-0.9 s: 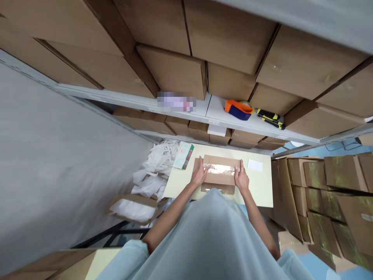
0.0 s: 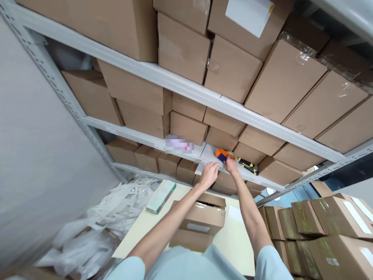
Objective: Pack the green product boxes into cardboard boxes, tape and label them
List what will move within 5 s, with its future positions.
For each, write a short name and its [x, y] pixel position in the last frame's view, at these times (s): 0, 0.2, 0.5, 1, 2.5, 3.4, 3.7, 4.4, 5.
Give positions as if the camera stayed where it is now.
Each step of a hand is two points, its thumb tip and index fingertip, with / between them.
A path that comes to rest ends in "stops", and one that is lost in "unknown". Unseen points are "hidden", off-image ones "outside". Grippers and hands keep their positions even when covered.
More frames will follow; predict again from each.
orange and blue tape dispenser: [224, 156] [225, 169] [218, 189] [211, 203] [219, 227] [209, 216] [207, 217] [206, 217] [242, 227]
left hand: [216, 169]/[221, 167] [212, 181]/[214, 178] [205, 202]/[206, 199] [200, 195]/[201, 188] [176, 209]/[175, 212] [181, 211]/[180, 212] [183, 212]/[181, 214] [190, 212]/[188, 211] [185, 215]/[183, 213]
right hand: [225, 163]/[227, 159] [221, 172]/[221, 170] [209, 199]/[208, 194] [204, 215]/[202, 209] [218, 234]/[223, 234] [206, 218]/[211, 220] [203, 219]/[211, 221] [202, 221]/[211, 221] [242, 228]/[248, 231]

